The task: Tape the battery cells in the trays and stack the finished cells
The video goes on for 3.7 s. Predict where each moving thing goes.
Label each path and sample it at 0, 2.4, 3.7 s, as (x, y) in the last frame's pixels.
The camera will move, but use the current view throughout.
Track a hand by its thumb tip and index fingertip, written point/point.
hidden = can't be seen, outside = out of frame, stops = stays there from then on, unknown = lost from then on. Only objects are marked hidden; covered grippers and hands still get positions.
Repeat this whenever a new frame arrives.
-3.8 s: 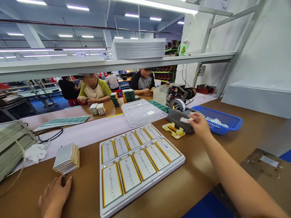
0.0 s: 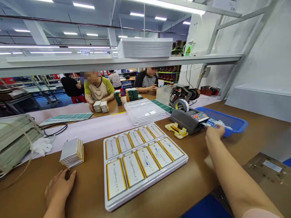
left hand: (76, 169)/(68, 168) (73, 170)/(68, 169) (71, 174)/(65, 172)
right hand: (207, 123)/(213, 118) (155, 134)/(152, 127) (134, 187)/(132, 168)

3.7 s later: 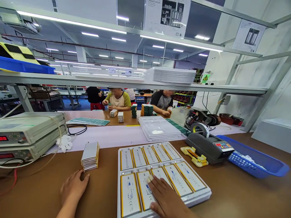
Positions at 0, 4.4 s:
yellow plastic cell jig: (194, 156) (171, 136)
left hand: (87, 173)/(82, 171) (128, 161)/(126, 157)
right hand: (151, 206)/(147, 183) (169, 143)/(167, 138)

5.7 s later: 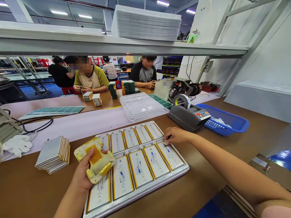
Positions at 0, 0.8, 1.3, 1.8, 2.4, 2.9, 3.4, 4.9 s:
yellow plastic cell jig: (95, 159) (95, 158) (94, 166) (94, 164) (96, 160) (97, 160) (96, 161) (90, 162)
small black pick tool: (169, 137) (168, 138) (170, 143) (169, 144) (170, 143) (156, 144) (157, 145) (124, 163)
left hand: (97, 151)/(101, 147) (99, 151)/(103, 150) (95, 154)/(102, 157) (97, 154)/(103, 156) (100, 152)/(104, 150) (100, 151)/(103, 149) (100, 152)/(104, 152) (83, 154)/(92, 149)
right hand: (166, 144)/(166, 143) (167, 147)/(168, 145) (168, 153)/(168, 148) (168, 152)/(169, 148) (170, 152)/(170, 148) (154, 152)/(156, 150) (154, 155)/(157, 152) (121, 176)/(124, 170)

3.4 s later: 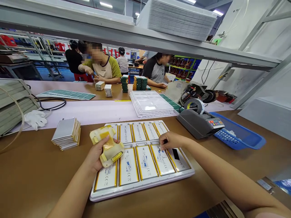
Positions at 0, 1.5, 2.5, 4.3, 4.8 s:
yellow plastic cell jig: (107, 145) (100, 144) (101, 147) hidden (102, 140)
small black pick tool: (165, 142) (131, 152) (127, 152) hidden (179, 143)
left hand: (111, 137)/(115, 138) (95, 136)/(104, 133) (96, 137)/(104, 136) unknown
right hand: (161, 151)/(164, 148) (127, 163)/(131, 159) (122, 167)/(126, 162) unknown

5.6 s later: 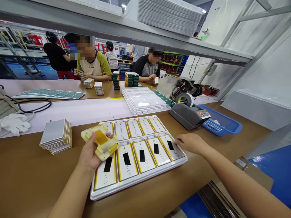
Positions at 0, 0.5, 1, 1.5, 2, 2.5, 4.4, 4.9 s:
yellow plastic cell jig: (100, 141) (103, 143) (99, 154) (100, 154) (99, 157) (93, 159) (55, 130) (108, 138)
silver battery cell with yellow edges: (172, 147) (141, 127) (104, 141) (103, 142) (106, 142) hidden hidden hidden
silver battery cell with yellow edges: (157, 124) (157, 124) (157, 124) (157, 124) (129, 122) (91, 145) hidden hidden
silver battery cell with yellow edges: (158, 151) (158, 151) (158, 151) (158, 151) (158, 151) (158, 151) (155, 140) (145, 135)
left hand: (98, 134)/(104, 130) (89, 135)/(108, 130) (83, 135)/(103, 130) (85, 133)/(104, 130) (82, 136)/(103, 132) (71, 142)/(94, 133) (65, 119)/(61, 119) (102, 129)/(111, 132)
right hand: (175, 140)/(178, 144) (140, 129)/(145, 133) (158, 119)/(160, 122) (158, 121)/(159, 123) (129, 122)/(132, 125) (125, 129)/(129, 134) (158, 131)/(158, 137) (149, 127)/(150, 132)

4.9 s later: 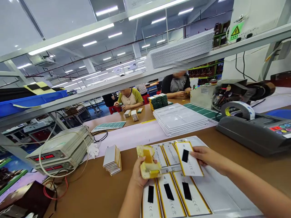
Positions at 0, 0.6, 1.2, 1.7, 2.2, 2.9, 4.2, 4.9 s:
yellow plastic cell jig: (149, 162) (145, 170) (147, 170) (145, 171) (144, 169) (129, 159) (147, 160) (146, 165)
silver battery cell with yellow edges: (188, 159) (144, 158) (145, 158) (140, 162) hidden hidden hidden hidden
silver battery cell with yellow edges: (185, 152) (185, 152) (185, 152) (146, 154) (142, 158) (133, 153) hidden hidden
silver battery cell with yellow edges: (190, 193) (190, 193) (190, 193) (190, 193) (190, 193) (192, 188) (160, 151) (145, 156)
left hand: (143, 153)/(151, 155) (133, 152)/(146, 149) (134, 151)/(147, 150) (133, 153)/(147, 151) (132, 152)/(144, 148) (129, 151)/(132, 147) (143, 150)/(154, 149) (134, 149)/(145, 147)
right hand: (188, 152)/(191, 157) (168, 142)/(172, 144) (188, 145)/(194, 148) (147, 149)/(150, 152) (204, 176)/(208, 181) (188, 178)/(196, 186) (162, 146)/(165, 151) (180, 148)/(181, 148)

